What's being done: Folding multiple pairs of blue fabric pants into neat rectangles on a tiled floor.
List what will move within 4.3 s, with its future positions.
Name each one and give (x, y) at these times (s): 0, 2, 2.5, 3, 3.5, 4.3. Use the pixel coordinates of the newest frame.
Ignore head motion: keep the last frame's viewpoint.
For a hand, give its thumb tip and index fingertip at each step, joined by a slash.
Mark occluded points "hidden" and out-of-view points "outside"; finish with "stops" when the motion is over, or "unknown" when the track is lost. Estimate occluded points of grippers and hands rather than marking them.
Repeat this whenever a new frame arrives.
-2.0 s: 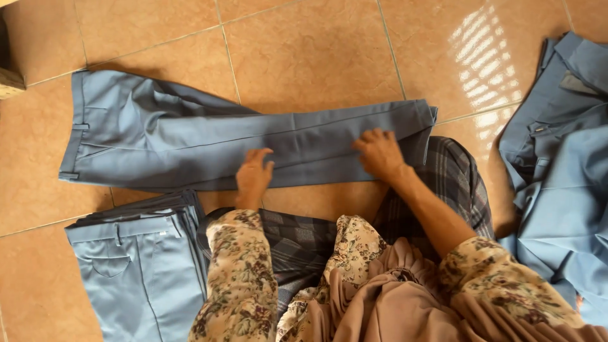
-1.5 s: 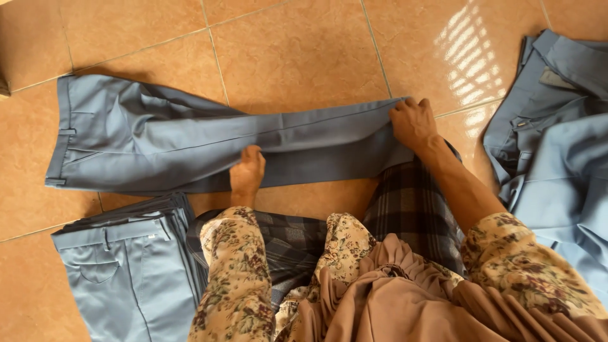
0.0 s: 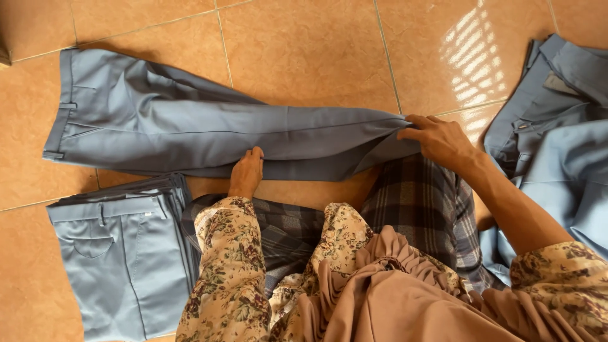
blue pants: (228, 133) (258, 103) (271, 98) (275, 96) (274, 99) (279, 106)
left hand: (260, 161)/(259, 158) (275, 148)/(275, 148) (308, 141)/(307, 134) (306, 136)/(306, 131) (310, 146)/(306, 131) (389, 169)/(384, 165)
right hand: (422, 131)/(403, 133) (456, 103)/(443, 101) (423, 100)/(434, 99) (429, 91)/(444, 85) (431, 89)/(437, 84) (324, 77)/(328, 54)

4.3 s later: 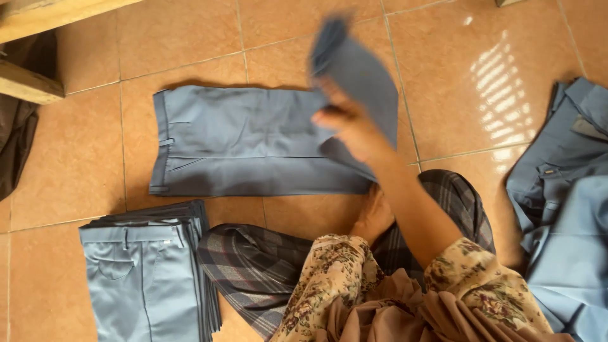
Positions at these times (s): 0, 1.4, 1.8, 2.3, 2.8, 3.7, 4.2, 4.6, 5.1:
blue pants: (280, 141) (317, 149) (321, 158) (326, 151) (321, 155) (299, 153) (311, 157) (314, 186) (202, 224)
left hand: (391, 202)/(386, 197) (391, 211)/(380, 205) (332, 218)/(332, 222) (268, 173)/(262, 171) (282, 194)/(264, 195) (330, 156)/(328, 143) (310, 199)/(305, 205) (315, 228)/(302, 223) (170, 282)/(150, 264)
right hand: (321, 120)/(326, 97) (302, 146)/(306, 119) (348, 193)/(353, 171) (335, 206)/(341, 179) (330, 221)/(338, 180) (338, 189)/(338, 189) (345, 187)/(349, 189) (367, 152)/(374, 153) (260, 146)/(260, 132)

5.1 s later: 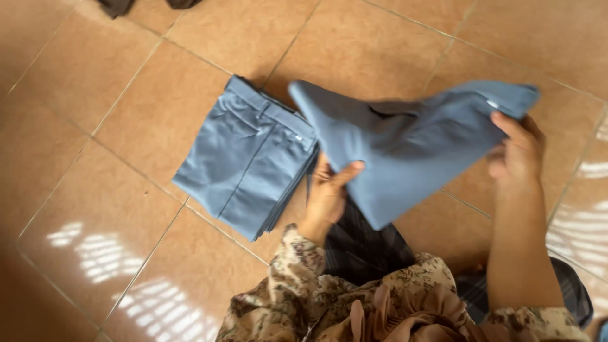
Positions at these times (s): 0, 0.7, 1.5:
blue pants: (404, 147) (253, 157) (245, 142)
left hand: (357, 171)/(347, 145) (232, 207)/(210, 204) (255, 165)/(234, 149)
right hand: (497, 121)/(504, 107) (303, 146)/(316, 134) (297, 145)/(297, 118)

